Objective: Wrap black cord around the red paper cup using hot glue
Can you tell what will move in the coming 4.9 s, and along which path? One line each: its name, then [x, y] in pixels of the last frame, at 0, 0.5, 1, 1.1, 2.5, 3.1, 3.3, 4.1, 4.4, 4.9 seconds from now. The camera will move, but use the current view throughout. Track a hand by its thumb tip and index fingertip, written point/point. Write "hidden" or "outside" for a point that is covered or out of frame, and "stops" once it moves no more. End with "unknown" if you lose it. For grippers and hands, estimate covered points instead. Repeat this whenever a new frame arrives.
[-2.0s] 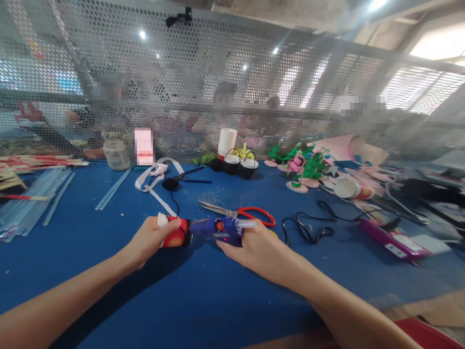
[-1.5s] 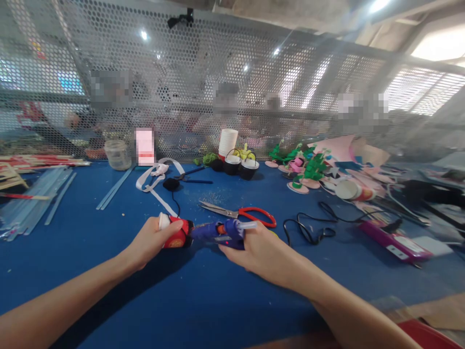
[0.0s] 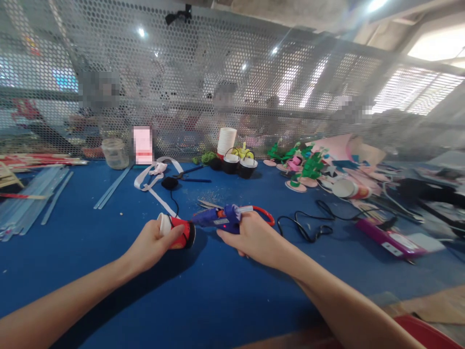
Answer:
blue hot glue gun: [224, 217] [224, 218] [225, 216] [226, 217] [225, 225] [222, 232] [225, 224] [235, 192] [239, 186] [245, 196]
left hand: [187, 227]/[169, 242] [187, 228]/[172, 242] [186, 231]/[177, 242] [186, 231]/[175, 242] [185, 226]/[179, 240] [184, 223]/[174, 238] [185, 225]/[182, 239] [186, 234]/[175, 248] [187, 236]/[172, 250] [188, 244]/[180, 258]
right hand: [220, 231]/[229, 241] [222, 232]/[229, 242] [221, 231]/[233, 243] [221, 231]/[235, 243] [224, 238]/[227, 243] [224, 245]/[232, 252] [224, 239]/[226, 241] [229, 205]/[233, 208] [239, 189]/[244, 198] [178, 224]/[182, 225]

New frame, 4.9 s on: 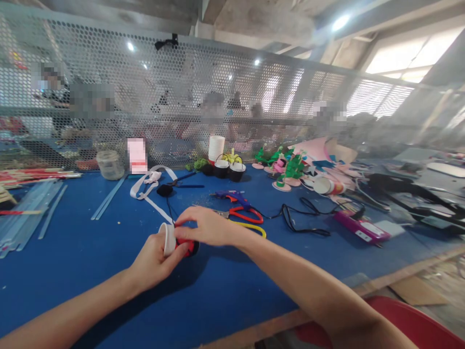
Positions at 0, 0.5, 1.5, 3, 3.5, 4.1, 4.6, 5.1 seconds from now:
blue hot glue gun: [234, 198] [234, 198] [234, 198] [234, 198] [234, 198] [234, 198] [231, 194] [220, 206]
left hand: [186, 245]/[180, 259] [188, 237]/[184, 250] [191, 244]/[186, 255] [186, 228]/[188, 234] [191, 242]/[192, 246] [185, 231]/[183, 246] [185, 235]/[173, 250] [181, 226]/[174, 241]
right hand: [177, 227]/[180, 228] [188, 214]/[192, 217] [193, 217]/[187, 215] [195, 225]/[202, 237] [199, 224]/[184, 222] [208, 206]/[203, 206] [232, 195]/[233, 191] [217, 221]/[218, 225]

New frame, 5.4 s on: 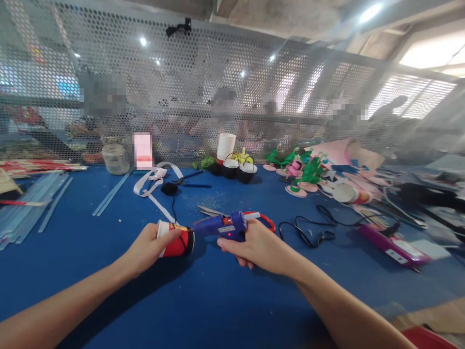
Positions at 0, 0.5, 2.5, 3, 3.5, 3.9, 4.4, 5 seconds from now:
blue hot glue gun: [226, 226] [226, 233] [224, 241] [224, 244] [226, 238] [224, 233] [222, 230] [226, 232]
right hand: [220, 240]/[226, 250] [223, 246]/[223, 251] [230, 254]/[234, 261] [230, 255]/[234, 261] [229, 251]/[235, 258] [227, 247]/[233, 253] [224, 242]/[225, 251] [225, 244]/[229, 253]

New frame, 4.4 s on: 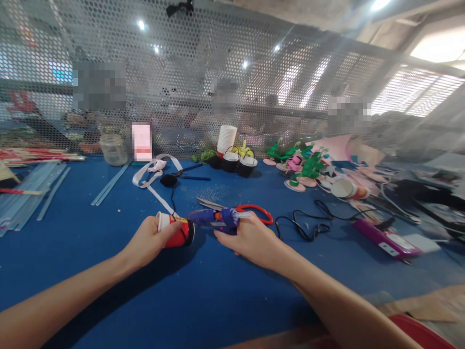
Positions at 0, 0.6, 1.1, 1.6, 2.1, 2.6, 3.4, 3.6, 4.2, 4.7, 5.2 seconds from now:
blue hot glue gun: [220, 219] [225, 222] [224, 226] [225, 227] [224, 232] [230, 219] [239, 184] [239, 177] [241, 191] stops
left hand: [183, 222]/[174, 239] [184, 224]/[175, 238] [183, 220]/[181, 234] [182, 218]/[180, 233] [183, 219]/[178, 234] [184, 230]/[168, 248] [180, 222]/[171, 239] [180, 224]/[170, 240] [180, 232]/[169, 250] [184, 227]/[176, 242] [185, 226]/[178, 241]
right hand: [221, 232]/[222, 240] [223, 233]/[227, 242] [226, 241]/[231, 246] [228, 243]/[232, 248] [228, 244]/[232, 249] [227, 234]/[229, 238] [232, 198]/[235, 197] [237, 182]/[239, 192] [185, 205]/[198, 217] [185, 200]/[193, 206] [192, 194]/[200, 203]

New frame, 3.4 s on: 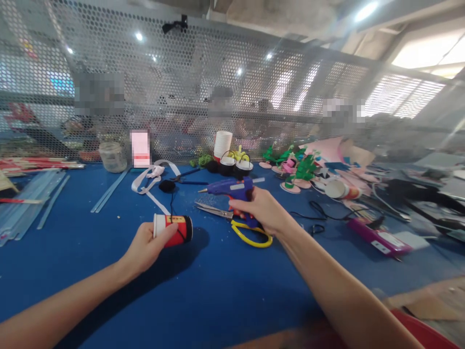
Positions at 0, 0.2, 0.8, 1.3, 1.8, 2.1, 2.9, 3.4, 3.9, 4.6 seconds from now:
red paper cup: [173, 230] [174, 231] [176, 235] [178, 237] [179, 242] [180, 243] [179, 242] [176, 242] [173, 229] [174, 235]
left hand: [179, 226]/[171, 243] [179, 228]/[170, 245] [180, 237]/[169, 254] [183, 231]/[176, 246] [184, 230]/[178, 246] [187, 237]/[179, 255] [182, 243]/[169, 262] [180, 238]/[169, 258] [176, 229]/[173, 247] [183, 224]/[185, 232]
right hand: [229, 202]/[232, 200] [234, 186]/[236, 196] [184, 210]/[197, 221] [184, 205]/[191, 211] [190, 199]/[198, 207] [188, 205]/[197, 212] [182, 217]/[191, 222] [180, 218]/[189, 225] [199, 197]/[203, 212] [196, 224]/[198, 230]

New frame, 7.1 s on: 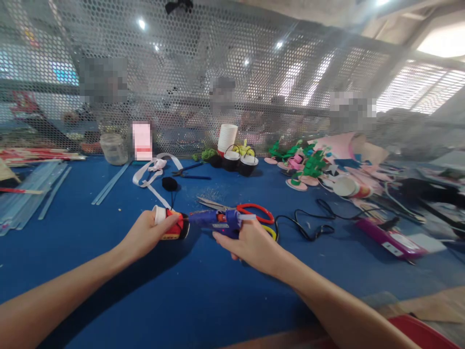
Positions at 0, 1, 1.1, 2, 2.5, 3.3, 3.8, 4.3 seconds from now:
blue hot glue gun: [222, 220] [219, 224] [219, 227] [223, 221] [222, 217] [222, 223] [220, 230] [229, 216]
left hand: [180, 218]/[182, 225] [178, 215]/[178, 224] [179, 213]/[176, 226] [180, 218]/[178, 230] [183, 222]/[169, 240] [181, 219]/[181, 228] [181, 211]/[181, 223] [181, 226]/[168, 243]
right hand: [216, 234]/[220, 239] [220, 238]/[225, 245] [221, 239]/[224, 244] [222, 235]/[225, 241] [220, 230]/[225, 239] [222, 235]/[225, 242] [222, 242]/[227, 248] [224, 230]/[227, 236]

